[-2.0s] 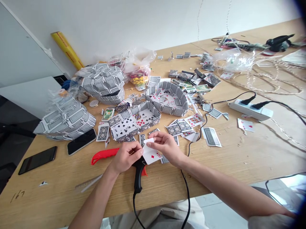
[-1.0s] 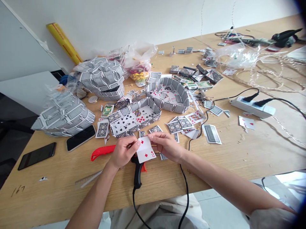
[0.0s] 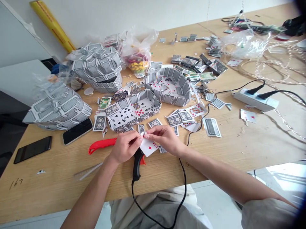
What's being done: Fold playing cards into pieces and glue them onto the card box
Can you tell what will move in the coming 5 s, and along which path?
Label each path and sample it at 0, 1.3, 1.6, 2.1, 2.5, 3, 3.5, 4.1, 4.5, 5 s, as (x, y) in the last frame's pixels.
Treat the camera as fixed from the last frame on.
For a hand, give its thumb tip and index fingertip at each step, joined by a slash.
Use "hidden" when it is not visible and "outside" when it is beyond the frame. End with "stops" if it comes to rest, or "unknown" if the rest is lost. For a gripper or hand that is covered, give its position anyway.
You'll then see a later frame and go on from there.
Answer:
two of diamonds playing card: (148, 145) (138, 127) (141, 125) (147, 130) (148, 130) (146, 128) (143, 122) (142, 124) (140, 124) (139, 128)
left hand: (142, 137)/(137, 146) (131, 125)/(129, 128) (133, 127)/(131, 129) (141, 131)/(142, 132) (142, 133)/(144, 135) (141, 130)/(140, 133) (141, 130)/(142, 135) (141, 131)/(141, 136) (142, 134)/(140, 137) (142, 137)/(139, 138)
right hand: (144, 138)/(145, 136) (164, 112)/(171, 112) (140, 127)/(140, 120) (142, 130)/(141, 128) (142, 133)/(143, 131) (142, 131)/(142, 126) (144, 132)/(149, 122) (145, 131)/(148, 125) (144, 133)/(145, 125) (144, 135)/(143, 128)

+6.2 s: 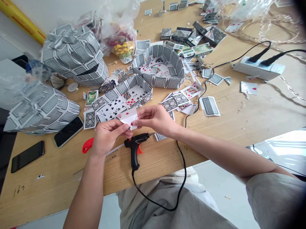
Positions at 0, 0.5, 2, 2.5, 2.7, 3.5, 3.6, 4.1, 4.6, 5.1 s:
two of diamonds playing card: (128, 119) (129, 118) (135, 117) (133, 115) (133, 115) (131, 117) (132, 117) (131, 119) stops
left hand: (130, 125)/(127, 129) (130, 122)/(128, 125) (132, 126)/(132, 133) (131, 126)/(132, 132) (129, 125)/(130, 131) (130, 126)/(130, 133) (131, 127)/(131, 133) (128, 125)/(129, 129) stops

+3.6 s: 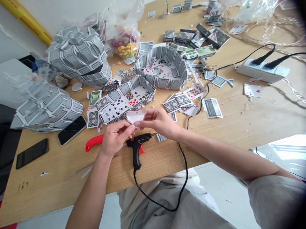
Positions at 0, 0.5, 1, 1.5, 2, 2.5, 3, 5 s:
two of diamonds playing card: (135, 117) (135, 119) (135, 120) (135, 121) (135, 123) (135, 121) (134, 123) (124, 112)
left hand: (134, 126)/(133, 133) (131, 124)/(132, 129) (132, 124)/(130, 130) (131, 124)/(130, 129) (130, 124)/(128, 129) (129, 123)/(128, 126) (130, 124)/(125, 129) (124, 123)/(126, 133)
right hand: (134, 126)/(138, 123) (133, 127)/(135, 122) (133, 128)/(136, 124) (133, 129)/(135, 124) (133, 130)/(137, 126) (132, 132)/(136, 126) (132, 124)/(137, 127) unknown

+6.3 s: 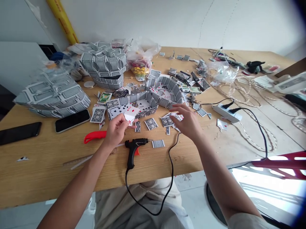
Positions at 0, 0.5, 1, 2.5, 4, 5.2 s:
two of diamonds playing card: (131, 114) (130, 120) (127, 120) (129, 129) (133, 123) (133, 124)
playing card with black patterned back: (167, 121) (167, 121) (153, 114) (149, 119) (150, 122) (145, 123)
left hand: (132, 120)/(125, 127) (136, 123)/(129, 120) (134, 119)/(128, 119) (133, 125)/(128, 128) (133, 122)/(137, 120) (134, 124)/(138, 123)
right hand: (169, 115)/(167, 112) (169, 126)/(163, 117) (155, 114)/(147, 110) (147, 130)/(149, 112) (152, 130)/(143, 115) (151, 124)/(141, 123)

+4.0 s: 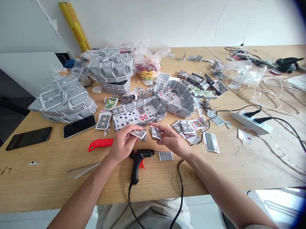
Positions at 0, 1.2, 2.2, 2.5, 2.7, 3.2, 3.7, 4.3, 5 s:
playing card with black patterned back: (156, 133) (152, 135) (152, 134) (152, 134) (151, 134) (151, 135) (151, 136) (150, 134) (150, 133)
left hand: (139, 132)/(143, 130) (139, 135)/(144, 134) (139, 137)/(143, 136) (140, 136)/(145, 132) (141, 136)/(145, 135) (141, 137)/(146, 135) (143, 138)/(148, 134) (138, 132)/(141, 131) (139, 133)/(143, 131)
right hand: (159, 143)/(149, 125) (157, 137)/(147, 134) (156, 133)/(148, 137) (154, 133)/(148, 136) (155, 133)/(148, 137) (154, 134)/(146, 139) (154, 136)/(149, 143) (155, 132)/(154, 145) (155, 132)/(156, 144)

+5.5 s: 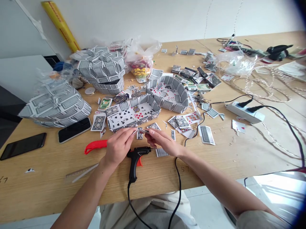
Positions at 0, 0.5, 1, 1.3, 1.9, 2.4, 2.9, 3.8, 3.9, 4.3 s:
two of diamonds playing card: (135, 130) (136, 130) (137, 130) (137, 131) (139, 133) (140, 133) (142, 134) (138, 134) (137, 132) (135, 131)
playing card with black patterned back: (144, 131) (144, 131) (144, 132) (144, 132) (145, 133) (147, 131) (146, 134) (145, 137) stops
left hand: (133, 132)/(138, 130) (134, 133)/(138, 130) (134, 134)/(139, 130) (135, 134)/(140, 131) (138, 135)/(143, 129) (142, 138)/(144, 127) (149, 149)/(146, 129) (147, 144)/(141, 126) (147, 146)/(138, 125) (133, 133)/(134, 132)
right hand: (149, 130)/(150, 142) (149, 130)/(151, 142) (149, 131)/(151, 143) (149, 131)/(151, 142) (148, 134)/(148, 144) (150, 138)/(140, 125) (145, 146)/(143, 128) (145, 144)/(138, 130) (146, 141)/(138, 131) (153, 127)/(145, 137)

